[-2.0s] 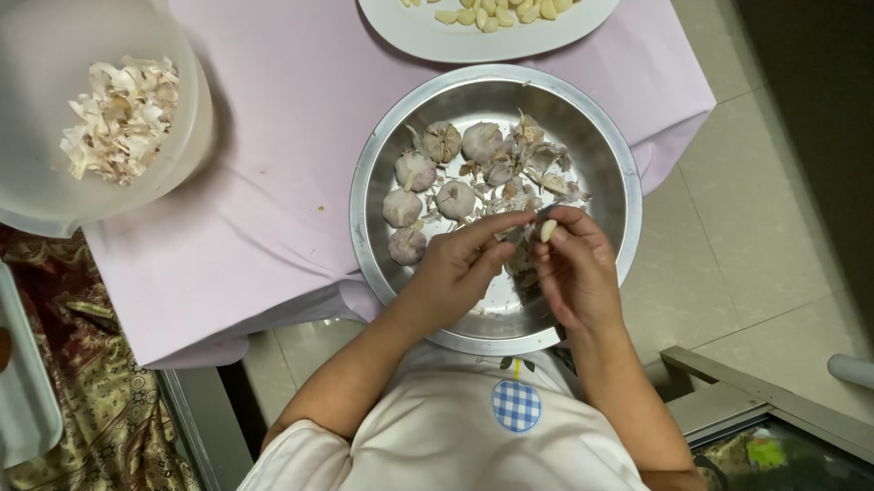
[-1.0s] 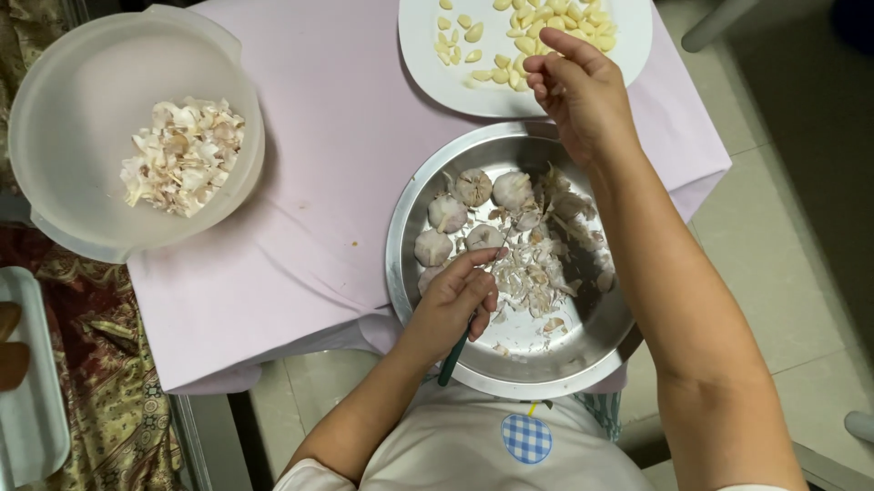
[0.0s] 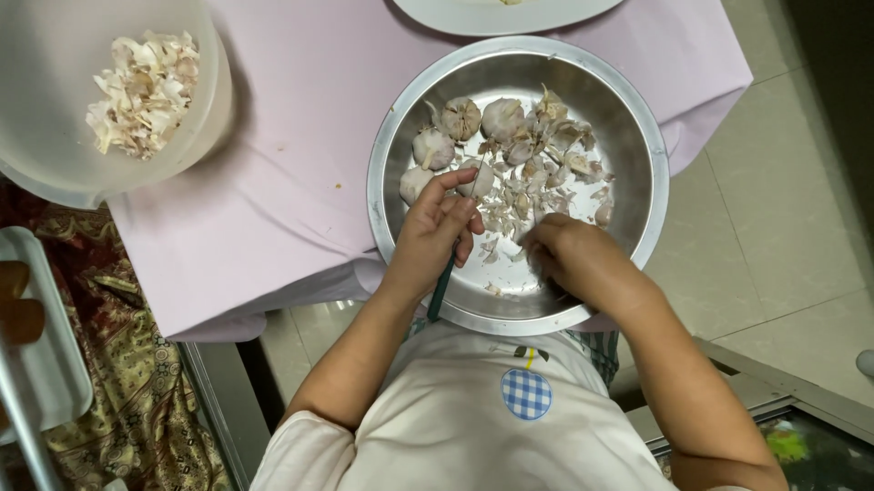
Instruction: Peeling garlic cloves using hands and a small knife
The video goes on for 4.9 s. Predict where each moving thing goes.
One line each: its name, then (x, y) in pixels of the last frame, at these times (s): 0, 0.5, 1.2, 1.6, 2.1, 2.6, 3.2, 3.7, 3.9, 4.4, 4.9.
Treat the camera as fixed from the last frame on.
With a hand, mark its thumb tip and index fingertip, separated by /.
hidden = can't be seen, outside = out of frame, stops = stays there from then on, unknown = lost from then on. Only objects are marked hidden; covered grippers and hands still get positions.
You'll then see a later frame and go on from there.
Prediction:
small green-handled knife: (456, 243) (460, 240) (519, 240) (520, 245) (520, 245) (521, 243) (513, 262) (492, 233) (511, 232) (533, 241) (528, 240)
plump garlic clove: hidden hidden (546, 213) (554, 213) (552, 217) (557, 213) (562, 216) (569, 208) (566, 210) (564, 217) (561, 219)
left hand: (467, 201)/(473, 174) (471, 203)/(477, 175) (527, 255)/(537, 208) (531, 254)/(546, 212) (530, 252)/(547, 216) (530, 247)/(545, 216) (524, 243)/(542, 221) (503, 225)/(517, 197) (524, 237)/(528, 201) (528, 252)/(549, 216) (532, 247)/(552, 215)
right hand: (537, 258)/(532, 248) (518, 237)/(511, 220) (559, 211)/(554, 196) (559, 219)/(555, 191) (555, 224)/(552, 197) (559, 226)/(566, 200) (562, 222)/(560, 200) (575, 212)/(570, 195) (569, 214)/(571, 195) (564, 225)/(567, 201) (567, 227)/(565, 206)

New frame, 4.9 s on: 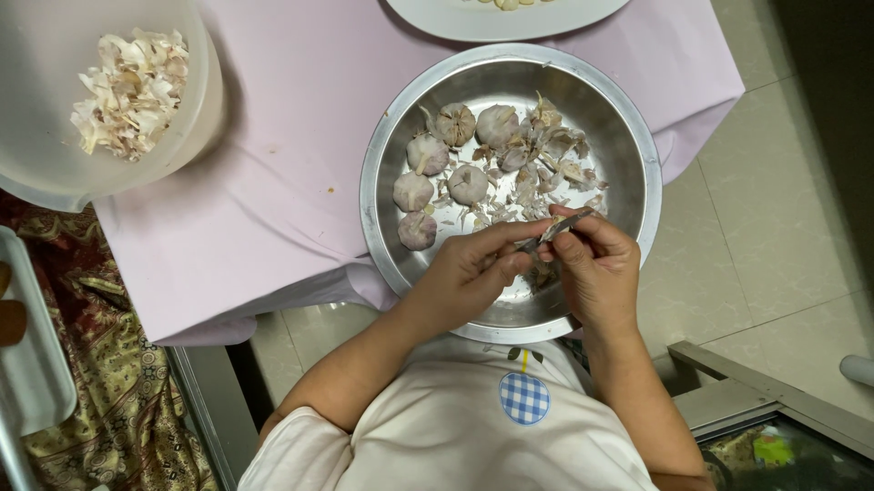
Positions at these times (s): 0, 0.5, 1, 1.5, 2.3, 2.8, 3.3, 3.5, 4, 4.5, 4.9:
small green-handled knife: (522, 250) (502, 265) (492, 260) (510, 243) (522, 245) (510, 261) (479, 250) (492, 237) (509, 241) (518, 253) (508, 259)
plump garlic clove: (554, 228) (552, 225) (558, 225) (557, 223) (555, 223) (554, 219) (571, 214) (573, 212) (565, 213) (563, 218) (557, 211)
left hand: (526, 257)/(546, 225) (512, 246)/(537, 221) (510, 237)/(532, 208) (526, 252)/(531, 208) (533, 249)/(554, 212) (523, 245)/(539, 214) (489, 222)/(501, 184) (502, 232)/(516, 195) (518, 244)/(533, 200) (528, 245)/(547, 207) (517, 239)/(541, 204)
right hand: (561, 236)/(559, 214) (564, 230)/(559, 208) (560, 234)/(563, 205) (552, 235)/(572, 211) (547, 231)/(563, 214) (545, 228)/(563, 210) (569, 223)/(585, 202) (572, 222)/(583, 202) (568, 223)/(578, 211) (561, 227)/(577, 218) (562, 221)/(568, 209)

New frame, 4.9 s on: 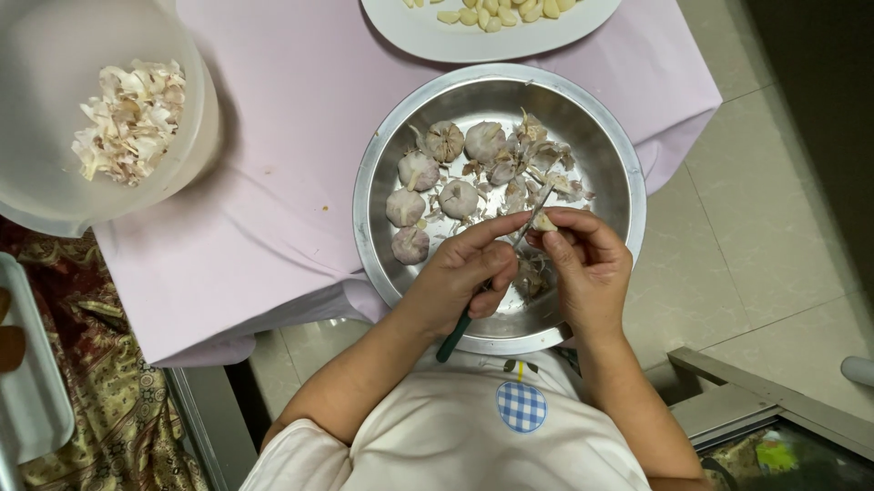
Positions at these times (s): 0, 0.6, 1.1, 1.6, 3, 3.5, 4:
small green-handled knife: (497, 270) (486, 279) (471, 267) (511, 260) (492, 283) (496, 291) (487, 247)
left hand: (505, 251)/(526, 216) (496, 255)/(520, 221) (482, 245)/(501, 205) (519, 270)/(530, 219) (509, 256)/(536, 221) (504, 275)/(532, 241) (490, 250)/(505, 215)
right hand: (548, 232)/(554, 220) (543, 235)/(548, 211) (566, 231)/(567, 205) (564, 228)/(560, 210) (551, 233)/(560, 212) (555, 237)/(558, 217) (561, 231)/(562, 205)

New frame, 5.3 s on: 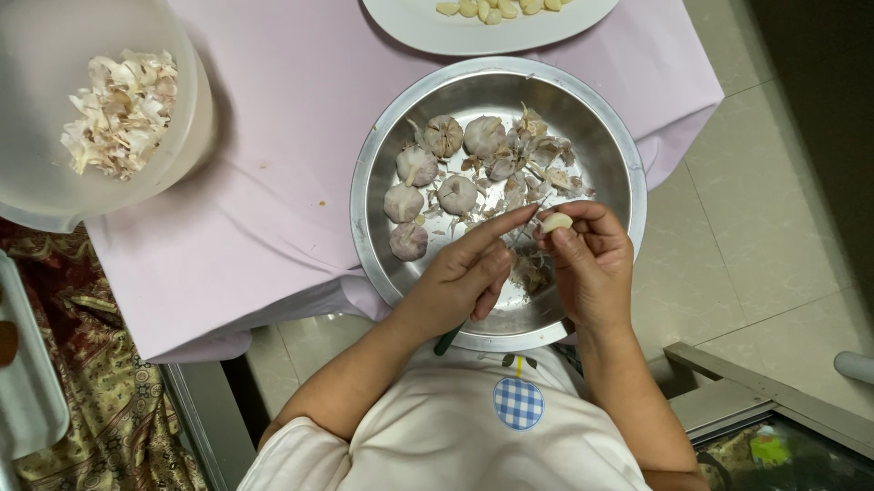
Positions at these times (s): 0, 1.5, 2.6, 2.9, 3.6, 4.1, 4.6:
small green-handled knife: (493, 273) (490, 279) (485, 265) (514, 249) (493, 271) (509, 248) (511, 250)
left hand: (502, 253)/(529, 210) (509, 253)/(538, 217) (497, 240)/(525, 200) (516, 256)/(542, 211) (505, 251)/(535, 213) (521, 252)/(547, 199) (518, 252)/(550, 206)
right hand: (558, 231)/(564, 211) (568, 225)/(558, 197) (565, 224)/(584, 183) (566, 225)/(589, 185) (566, 225)/(588, 187) (568, 220)/(583, 185) (564, 222)/(580, 192)

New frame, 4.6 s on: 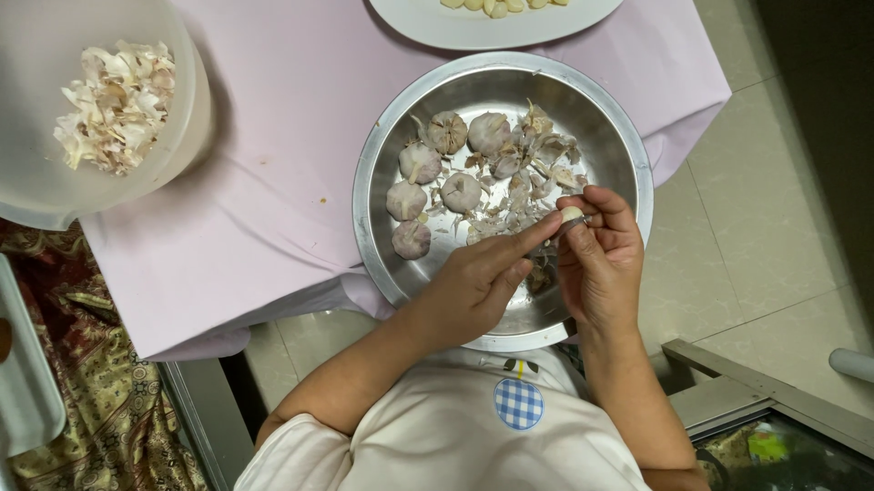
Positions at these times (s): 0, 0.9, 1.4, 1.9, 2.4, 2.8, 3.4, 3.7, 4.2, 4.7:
small green-handled knife: (523, 254) (522, 253) (522, 251) (520, 254) (504, 269) (520, 252) (498, 268) (520, 252) (498, 263) (523, 252)
left hand: (529, 256)/(564, 209) (522, 259)/(558, 215) (516, 254)/(550, 207) (525, 258)/(562, 213) (515, 253)/(549, 210) (525, 256)/(558, 209) (513, 255)/(541, 210) (526, 259)/(559, 211) (515, 244)/(541, 201) (525, 257)/(558, 218)
right hand: (573, 223)/(590, 193) (570, 231)/(600, 188) (576, 226)/(600, 188) (567, 230)/(591, 188) (570, 229)/(594, 188) (569, 229)/(593, 188) (568, 226)/(595, 186) (567, 230)/(597, 185) (572, 229)/(601, 179) (570, 227)/(606, 178)

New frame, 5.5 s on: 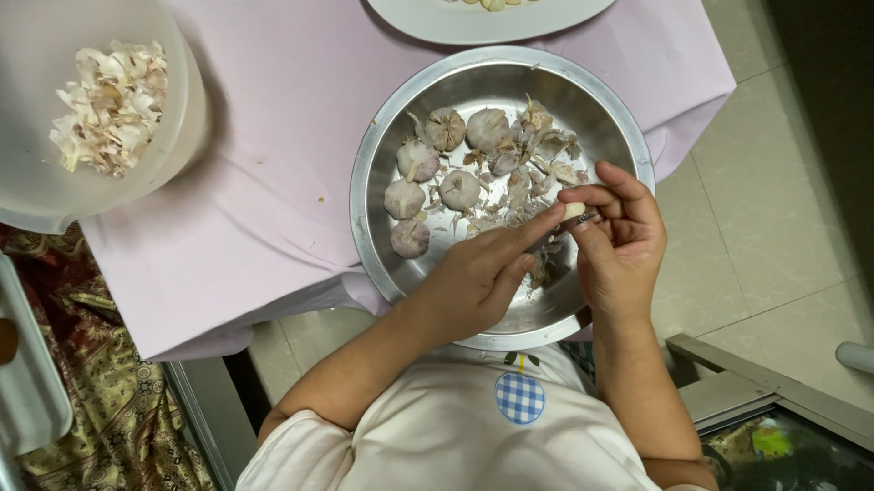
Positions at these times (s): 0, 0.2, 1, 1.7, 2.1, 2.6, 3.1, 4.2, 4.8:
small green-handled knife: (526, 250) (525, 251) (529, 251) (532, 255) (531, 257) (530, 255) (495, 246) (498, 249) (525, 261)
left hand: (530, 253)/(564, 204) (526, 255)/(560, 211) (528, 253)/(562, 208) (535, 259)/(569, 209) (531, 260)/(568, 216) (535, 260)/(565, 209) (514, 235)/(542, 192) (513, 256)/(533, 204) (535, 266)/(561, 212)

